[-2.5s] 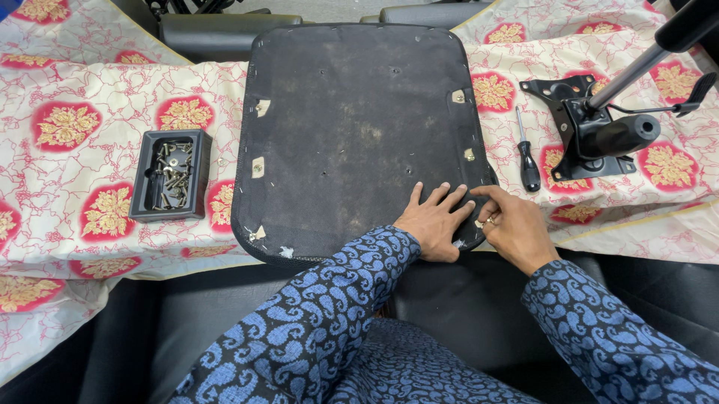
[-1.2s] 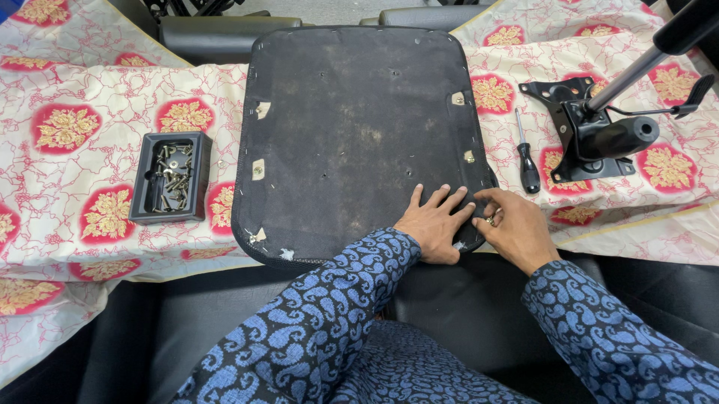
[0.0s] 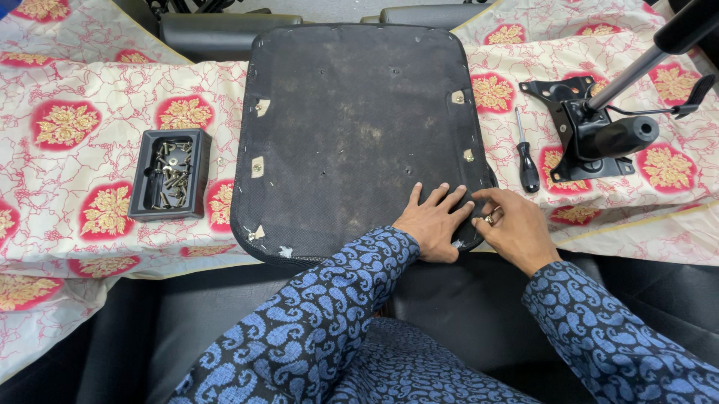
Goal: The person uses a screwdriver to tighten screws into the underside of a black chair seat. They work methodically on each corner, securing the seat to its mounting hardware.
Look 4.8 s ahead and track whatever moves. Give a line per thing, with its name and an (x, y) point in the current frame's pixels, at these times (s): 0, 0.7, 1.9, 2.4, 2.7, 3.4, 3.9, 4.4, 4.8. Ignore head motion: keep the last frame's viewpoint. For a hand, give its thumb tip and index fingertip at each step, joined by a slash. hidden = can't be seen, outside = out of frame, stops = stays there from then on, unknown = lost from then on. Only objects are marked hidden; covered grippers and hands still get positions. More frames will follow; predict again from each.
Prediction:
small metal screw: (489, 219) (491, 221) (479, 200) (447, 188) (415, 184) hidden hidden hidden hidden
left hand: (448, 256)/(468, 204) (451, 256)/(469, 203) (449, 256)/(470, 204) (440, 180)/(434, 180) (405, 182)/(402, 178) (143, 165)/(139, 166) (138, 180)/(140, 175) (290, 157)/(280, 143) (353, 200)/(323, 157)
right hand: (479, 223)/(477, 198) (486, 223)/(476, 198) (488, 203)/(487, 180) (454, 184)/(457, 172) (427, 171)/(423, 171) (427, 182)/(423, 185) (430, 185)/(426, 187) (457, 182)/(453, 179) (490, 182)/(497, 174)

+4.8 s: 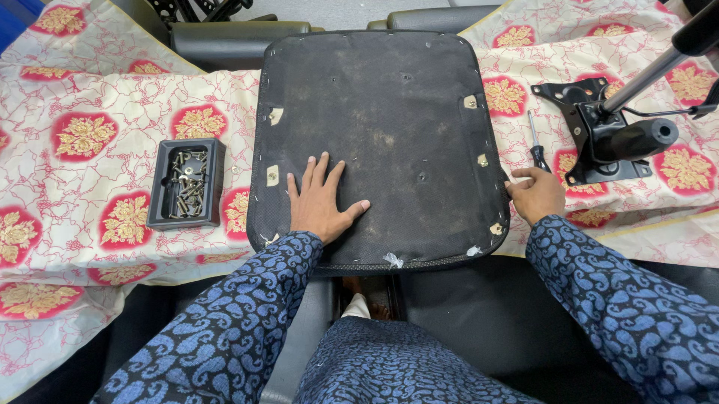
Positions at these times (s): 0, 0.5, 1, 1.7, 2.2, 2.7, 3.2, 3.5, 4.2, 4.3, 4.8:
black-handled screwdriver: (537, 154) (537, 154) (545, 160) (557, 128) (559, 134) (617, 141) (653, 96) (651, 86) (625, 64) (616, 74) (610, 85)
screwdriver with glossy black handle: (507, 185) (508, 179) (525, 186) stops
left hand: (369, 205)/(340, 163) (367, 206)/(341, 162) (367, 207)/(340, 163) (366, 207)/(338, 164) (396, 233)/(391, 180) (436, 258)/(456, 188) (455, 257)/(486, 180) (454, 257)/(487, 179) (456, 258)/(490, 179) (457, 258)/(491, 180) (444, 253)/(465, 177)
right hand: (508, 187)/(514, 178) (520, 187)/(526, 184) (535, 187)/(556, 186) (619, 113)/(589, 123) (560, 122)/(578, 109) (573, 158)/(636, 133) (554, 144)/(608, 120) (551, 146)/(603, 121) (547, 120)/(576, 91) (554, 121)/(586, 89) (558, 118)/(579, 100)

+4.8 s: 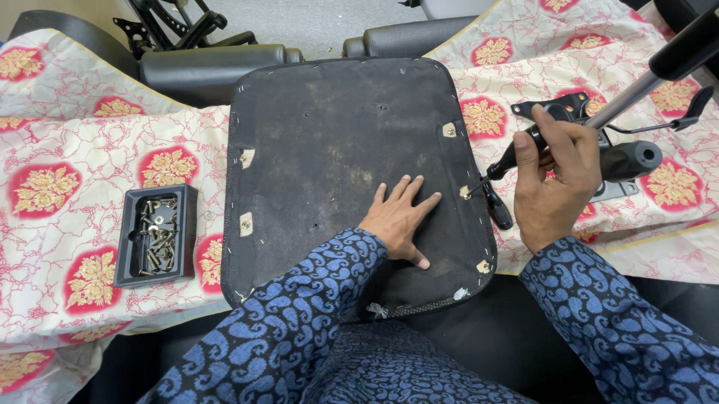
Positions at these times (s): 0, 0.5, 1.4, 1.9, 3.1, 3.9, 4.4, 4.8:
left hand: (423, 272)/(438, 193) (383, 270)/(392, 190) (381, 271)/(392, 192) unknown
right hand: (515, 136)/(533, 118) (505, 130)/(516, 118) (518, 126)/(526, 116) (520, 129)/(526, 115) (523, 131)/(536, 113) (543, 131)/(543, 104) (543, 125)/(552, 98) (520, 121)/(535, 109)

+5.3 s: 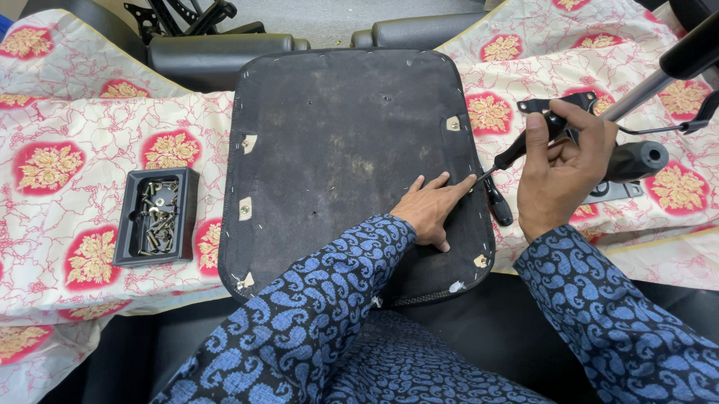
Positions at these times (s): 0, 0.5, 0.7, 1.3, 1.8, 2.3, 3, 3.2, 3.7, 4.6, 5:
left hand: (445, 252)/(472, 176) (435, 245)/(452, 166) (412, 242)/(420, 163) (371, 242)/(363, 166) (374, 242)/(365, 166) unknown
right hand: (533, 115)/(552, 109) (541, 118)/(559, 108) (548, 120)/(563, 95) (546, 129)/(547, 108) (548, 120)/(553, 88) (534, 114)/(547, 101) (559, 119)/(559, 95) (560, 121)/(553, 104) (559, 130)/(557, 105) (554, 113)/(566, 89) (546, 110)/(556, 98)

